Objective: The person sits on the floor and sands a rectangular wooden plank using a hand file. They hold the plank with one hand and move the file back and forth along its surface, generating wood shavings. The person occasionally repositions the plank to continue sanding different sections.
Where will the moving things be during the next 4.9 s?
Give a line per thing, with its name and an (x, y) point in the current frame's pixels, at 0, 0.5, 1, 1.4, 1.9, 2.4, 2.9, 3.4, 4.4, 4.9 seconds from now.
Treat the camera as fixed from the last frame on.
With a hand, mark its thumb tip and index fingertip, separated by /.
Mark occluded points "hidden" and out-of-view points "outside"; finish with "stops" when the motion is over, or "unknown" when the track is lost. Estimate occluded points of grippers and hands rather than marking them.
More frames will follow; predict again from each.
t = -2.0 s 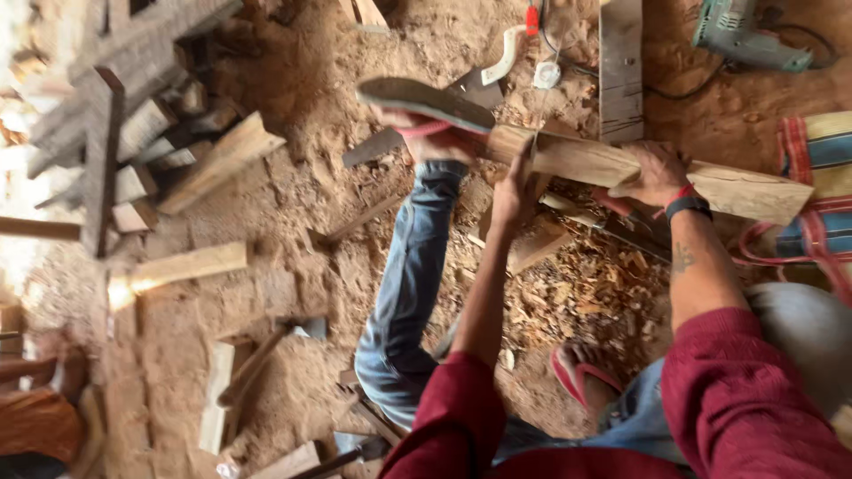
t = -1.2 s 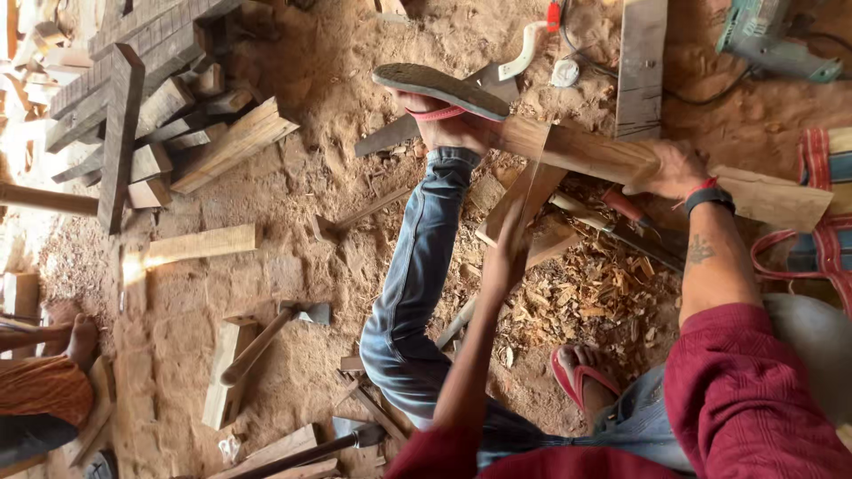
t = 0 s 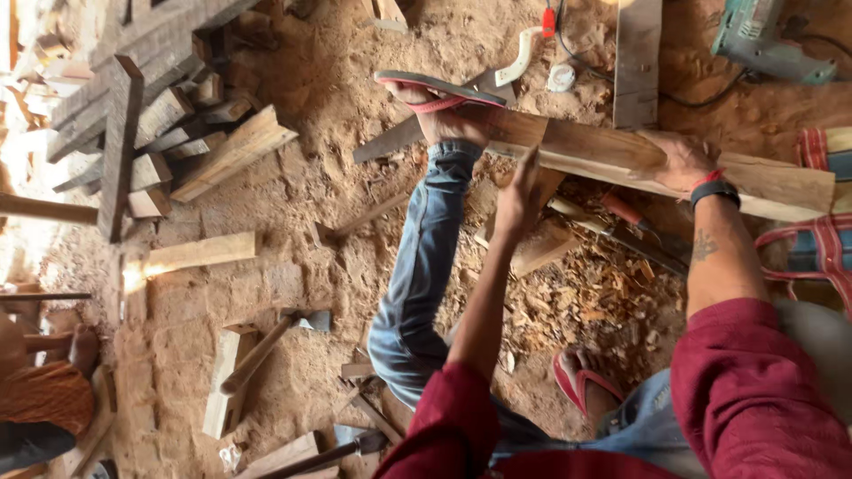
long wooden plank: (652, 162) (644, 156) (641, 174) (644, 179) (647, 179) (644, 179) (646, 185) stops
thin-bladed hand saw: (546, 120) (518, 248) (515, 284) (518, 286) (544, 127) (535, 191) (520, 290) (520, 254) (530, 176) (511, 271)
left hand: (537, 188)/(530, 146) (504, 375)/(493, 336) (512, 417)/(496, 372) (519, 428)/(501, 388) (546, 218)/(534, 184) (535, 271)/(523, 227) (515, 410)/(505, 380) (516, 353)/(504, 313) (526, 260)/(514, 220) (507, 383)/(493, 345)
right hand: (626, 178)/(634, 127) (638, 178)/(644, 118) (644, 195)/(641, 136) (646, 203)/(652, 146) (639, 202)/(654, 142) (640, 196)/(648, 146) (630, 211)/(644, 155) (617, 211)/(643, 149) (612, 209)/(637, 151) (623, 201)/(633, 150)

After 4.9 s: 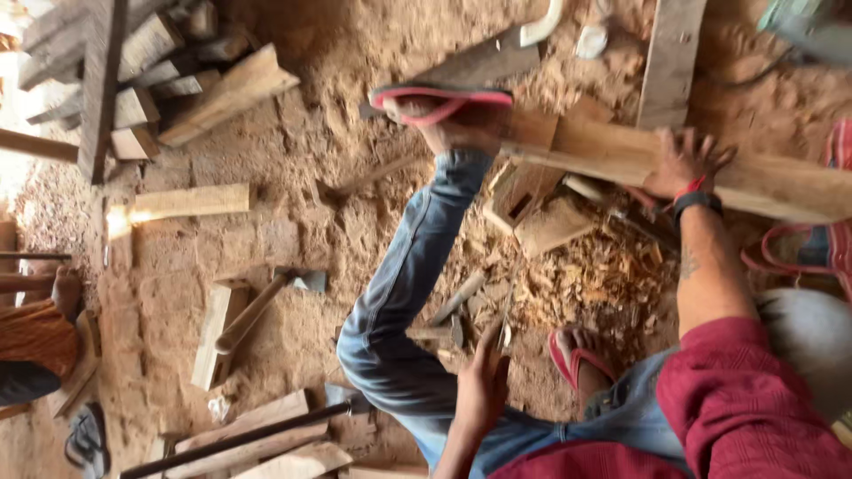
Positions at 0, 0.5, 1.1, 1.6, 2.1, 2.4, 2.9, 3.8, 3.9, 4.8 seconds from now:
thin-bladed hand saw: (522, 239) (524, 242) (531, 204) (563, 108) (543, 174) (550, 155) (564, 99) (526, 218) (516, 263) (547, 149)
left hand: (508, 349)/(498, 312) (508, 354)/(502, 314) (523, 293)/(512, 255) (553, 181)/(547, 143) (521, 278)/(521, 238) (530, 255)/(528, 206) (559, 177)/(546, 131) (517, 304)/(508, 266) (500, 378)/(488, 341) (532, 257)/(521, 212)
right hand: (640, 176)/(659, 123) (626, 188)/(661, 128) (636, 179)/(660, 121) (631, 187)/(664, 128) (625, 179)/(661, 121) (641, 179)/(661, 125) (626, 180)/(661, 124) (644, 180)/(660, 124) (639, 180)/(660, 124) (628, 180)/(660, 120)

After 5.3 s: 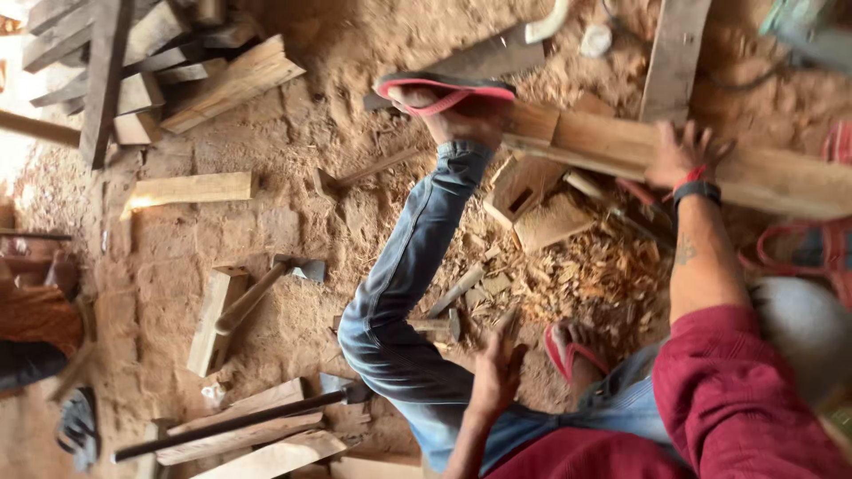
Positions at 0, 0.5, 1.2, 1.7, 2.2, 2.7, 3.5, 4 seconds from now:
long wooden plank: (668, 157) (654, 157) (661, 160) (658, 163) (658, 169) (652, 176) stops
thin-bladed hand saw: (528, 233) (530, 242) (540, 216) (537, 220) (550, 150) (532, 242) (543, 197) (526, 250)
left hand: (517, 347)/(506, 311) (524, 347)/(508, 304) (529, 323)/(514, 282) (534, 323)/(518, 285) (546, 223)/(533, 187) (516, 355)/(506, 317) (527, 298)/(520, 259) (508, 363)/(499, 328)
right hand: (640, 172)/(661, 117) (601, 177)/(627, 102) (613, 169)/(637, 111) (621, 185)/(645, 127) (620, 185)/(648, 131) (620, 198)/(650, 141) (614, 192)/(651, 133) (618, 195)/(652, 134)

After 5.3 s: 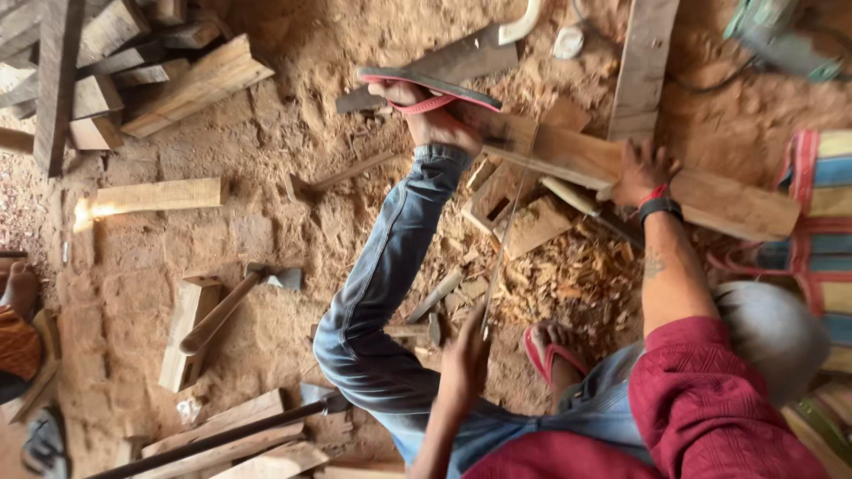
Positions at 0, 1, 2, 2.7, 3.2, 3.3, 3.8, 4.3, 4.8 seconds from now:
thin-bladed hand saw: (509, 226) (537, 136) (511, 216) (507, 227) (513, 234) (510, 254) (504, 237) (536, 147) (506, 258)
left hand: (493, 322)/(487, 284) (520, 219)/(515, 181) (491, 333)/(490, 296) (489, 335)/(483, 296) (497, 354)/(488, 320) (498, 364)/(486, 328) (490, 354)/(478, 314) (520, 232)/(519, 195) (487, 384)/(480, 347)
right hand: (593, 195)/(627, 132) (596, 190)/(620, 130) (590, 191)/(628, 125) (597, 192)/(622, 120) (583, 180)/(587, 108) (581, 187)/(583, 122) (573, 192)/(590, 119) (575, 192)/(608, 132) (581, 197)/(613, 135)

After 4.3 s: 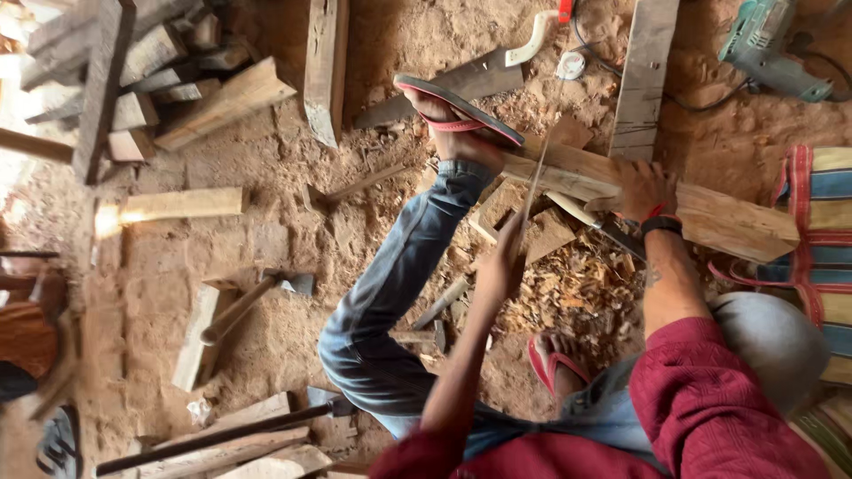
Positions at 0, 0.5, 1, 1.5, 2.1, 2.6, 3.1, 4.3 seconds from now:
thin-bladed hand saw: (541, 162) (511, 267) (514, 246) (552, 135) (558, 114) (539, 176) (511, 259) (508, 266)
left hand: (525, 243)/(524, 207) (491, 390)/(485, 353) (501, 347)/(495, 312) (535, 227)/(531, 185) (540, 208)/(536, 170) (519, 269)/(518, 228) (488, 373)/(487, 342) (483, 388)/(478, 353)

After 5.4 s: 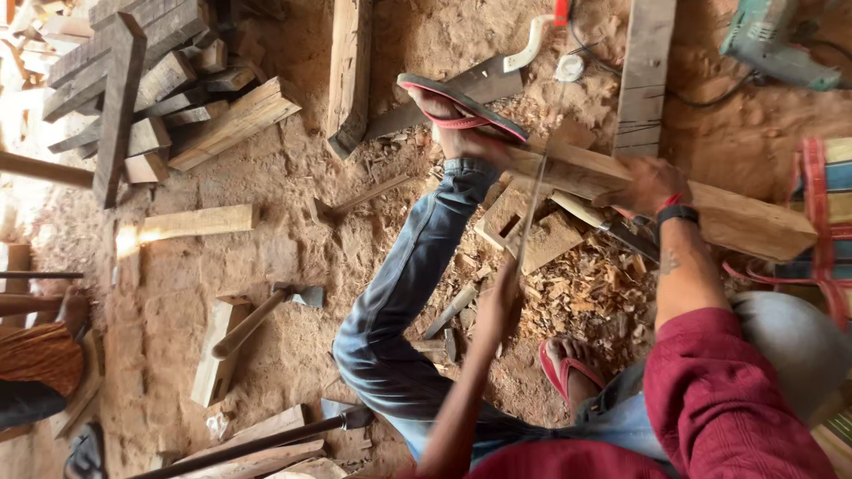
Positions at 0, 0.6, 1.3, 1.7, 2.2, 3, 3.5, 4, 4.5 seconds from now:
long wooden plank: (647, 196) (646, 195) (644, 194) (646, 198) (649, 195) (645, 179) (607, 183) (613, 183) (617, 199)
thin-bladed hand saw: (535, 197) (541, 175) (530, 204) (545, 153) (517, 244) (527, 246) (508, 267) (504, 276) (524, 200)
left hand: (521, 291)/(512, 251) (524, 259)/(523, 218) (513, 304)/(506, 269) (526, 240)/(524, 205) (496, 359)/(487, 320) (522, 370)/(509, 329) (507, 388)/(490, 348) (506, 382)/(485, 339) (517, 291)/(508, 252)
right hand: (592, 201)/(619, 158) (588, 212)/(615, 160) (592, 206)/(619, 172) (589, 213)/(615, 159) (591, 203)/(612, 161) (596, 184)/(606, 130) (582, 197)/(578, 142) (586, 201)/(608, 138) (602, 217)/(637, 161)

